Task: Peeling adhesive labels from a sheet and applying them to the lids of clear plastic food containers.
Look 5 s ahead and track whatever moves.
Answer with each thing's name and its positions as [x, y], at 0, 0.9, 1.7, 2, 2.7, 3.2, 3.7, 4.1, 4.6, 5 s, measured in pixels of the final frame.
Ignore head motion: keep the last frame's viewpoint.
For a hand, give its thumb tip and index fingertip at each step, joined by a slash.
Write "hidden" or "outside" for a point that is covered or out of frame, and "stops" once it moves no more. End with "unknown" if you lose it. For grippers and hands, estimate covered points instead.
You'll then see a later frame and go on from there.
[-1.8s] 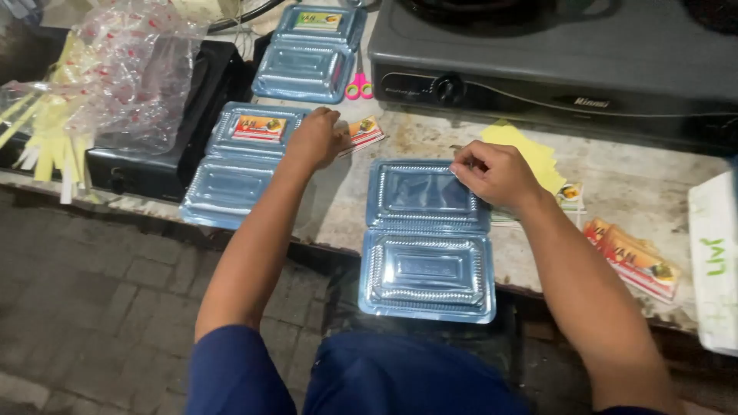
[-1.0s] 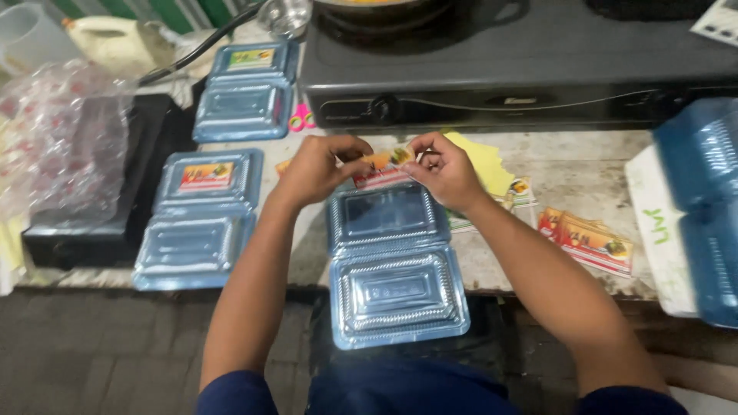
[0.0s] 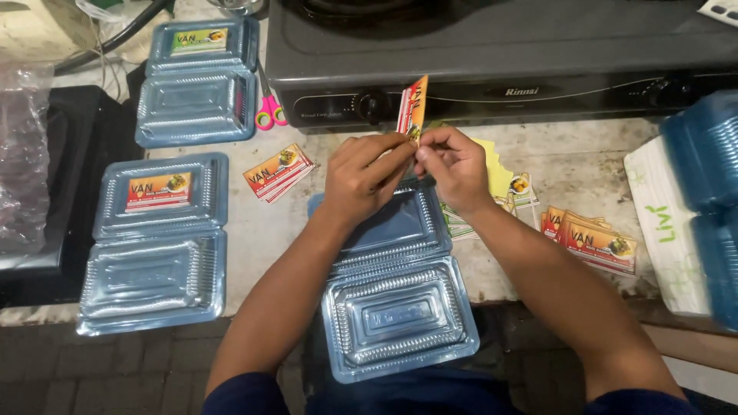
orange VAN sticker label: [413, 108] [420, 124] [432, 119] [430, 119] [436, 120] [431, 120] stops
right hand: [421, 149]/[419, 141] [418, 160]/[418, 155] stops

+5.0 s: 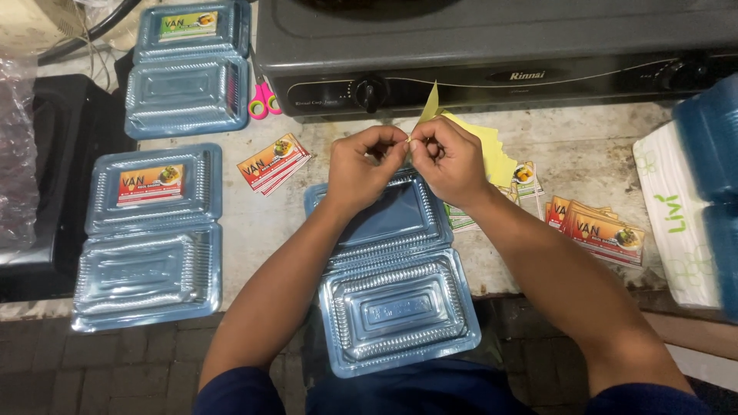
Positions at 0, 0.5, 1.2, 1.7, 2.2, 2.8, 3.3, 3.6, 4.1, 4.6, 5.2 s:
orange VAN sticker label: [428, 107] [425, 104] [429, 100] [426, 99] [429, 99] [427, 98] [422, 97] [414, 104] [355, 183] [355, 195] [368, 206]
yellow label backing paper: [429, 106] [426, 103] [429, 101] [427, 98] [429, 99] [428, 98] [422, 97] [419, 128] [475, 144] [461, 147] [461, 147]
left hand: [408, 146]/[408, 140] [404, 149]/[403, 139] [405, 141]/[408, 138] [404, 145]/[403, 138] [404, 141]/[409, 139] [403, 142]/[402, 147] [404, 142]/[406, 146] [399, 139]/[400, 145] [331, 175]/[330, 180] [351, 203]/[354, 208] [346, 214]/[332, 207]
right hand: [412, 139]/[412, 141] [413, 138]/[415, 141] [413, 137]/[415, 139] [412, 137]/[414, 140] [414, 137]/[414, 141] [413, 138]/[415, 142] [413, 140]/[416, 145] [426, 135]/[429, 135] [512, 139]/[511, 150] [393, 233]/[398, 190] [398, 203]/[392, 193]

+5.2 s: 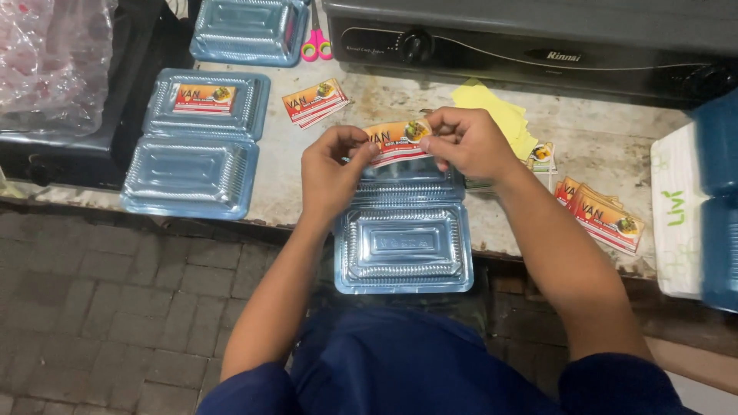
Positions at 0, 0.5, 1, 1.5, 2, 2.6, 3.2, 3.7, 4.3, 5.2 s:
orange VAN sticker label: [398, 142] [404, 154] [403, 155] [401, 155] [402, 155] [399, 155] [400, 155] [401, 160] [402, 158] [400, 167]
left hand: [377, 145]/[366, 137] [379, 157]/[366, 130] [378, 160]/[366, 141] [376, 156]/[365, 139] [376, 155]/[364, 138] [378, 159]/[367, 137] [396, 147]/[361, 110] [374, 142]/[375, 127] [367, 139]/[373, 128] [395, 169]/[379, 132]
right hand: [424, 145]/[421, 135] [430, 168]/[430, 135] [429, 168]/[430, 135] [429, 167]/[428, 138] [427, 168]/[427, 138] [423, 170]/[425, 137] [400, 153]/[421, 111] [419, 139]/[421, 124] [416, 163]/[424, 125] [395, 167]/[413, 134]

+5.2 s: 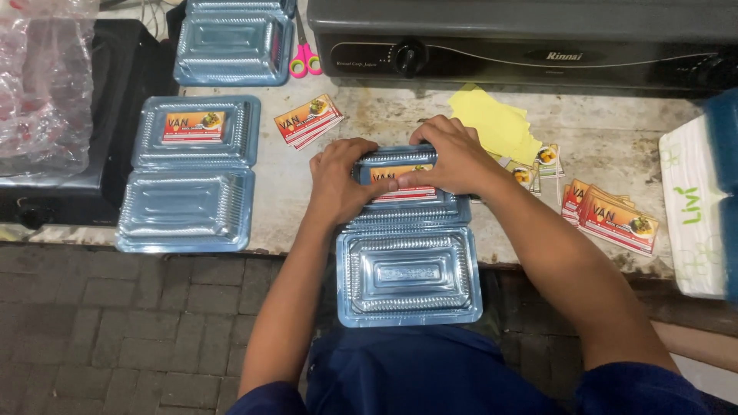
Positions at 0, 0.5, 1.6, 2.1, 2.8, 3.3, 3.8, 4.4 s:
orange VAN sticker label: [402, 183] [404, 184] [402, 182] [402, 182] [404, 185] [404, 193] [401, 182] [393, 164]
clear plastic clamshell container: [406, 232] [407, 232] [407, 232] [407, 232] [406, 231] [407, 234] [405, 228] [396, 218]
left hand: [398, 188]/[377, 149] [387, 173]/[380, 153] [347, 159]/[354, 149] [334, 160]/[351, 134] [335, 192]/[310, 163] [334, 214]/[342, 217] [328, 209]/[334, 214] [317, 195]/[322, 203]
right hand: [397, 184]/[413, 147] [396, 167]/[412, 148] [441, 145]/[442, 144] [432, 162]/[440, 144] [476, 197]/[467, 191] [470, 208]/[463, 213] [465, 196]/[462, 205] [463, 187]/[464, 199]

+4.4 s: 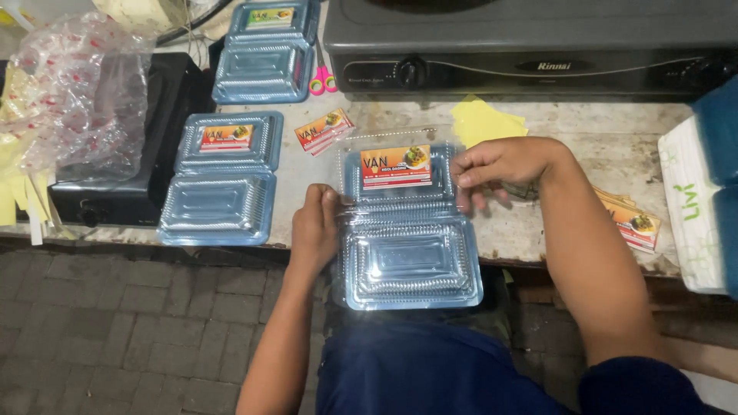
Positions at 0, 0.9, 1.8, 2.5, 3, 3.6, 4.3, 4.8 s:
orange VAN sticker label: [395, 166] [224, 133] [229, 138] stops
clear plastic clamshell container: [399, 214] [221, 172] [223, 177] stops
orange VAN sticker label: [323, 129] [323, 129] [328, 128] [418, 114] [410, 84] [419, 76] [418, 91] [422, 89]
left hand: [327, 192]/[332, 200] [243, 179]/[223, 159] [315, 143]/[303, 119] [403, 101]/[414, 95] [430, 115]/[429, 97] [429, 114]/[431, 111] [433, 123]/[433, 125] [435, 124]/[435, 122]
right hand: [459, 185]/[462, 196] [429, 181]/[431, 178] [433, 152]/[440, 148] [447, 114]/[450, 97] [437, 111]/[438, 106] [437, 120]/[439, 114] [437, 133]/[438, 129] [438, 131]/[435, 129]

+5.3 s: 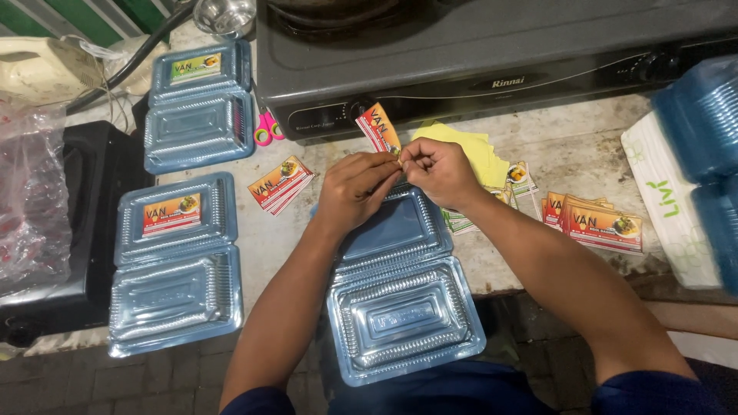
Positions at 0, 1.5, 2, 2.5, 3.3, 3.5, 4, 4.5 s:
orange VAN sticker label: [378, 129] [374, 136] [395, 147] [380, 151] [371, 149] [372, 146] [372, 181] [374, 227]
yellow label backing paper: hidden [399, 155] [424, 142] [456, 139] [460, 150] stops
left hand: [400, 168]/[401, 169] [384, 166]/[384, 168] [381, 164]/[381, 168] [352, 157]/[352, 158] [373, 164]/[371, 162] [376, 163]/[377, 161] [343, 194]/[330, 186] [347, 239]/[332, 229]
right hand: [405, 166]/[400, 162] [412, 153]/[411, 150] [446, 132]/[448, 130] [489, 136]/[486, 140] [393, 187]/[397, 163] [403, 172]/[403, 157] [399, 188]/[403, 166] [404, 232]/[398, 206]

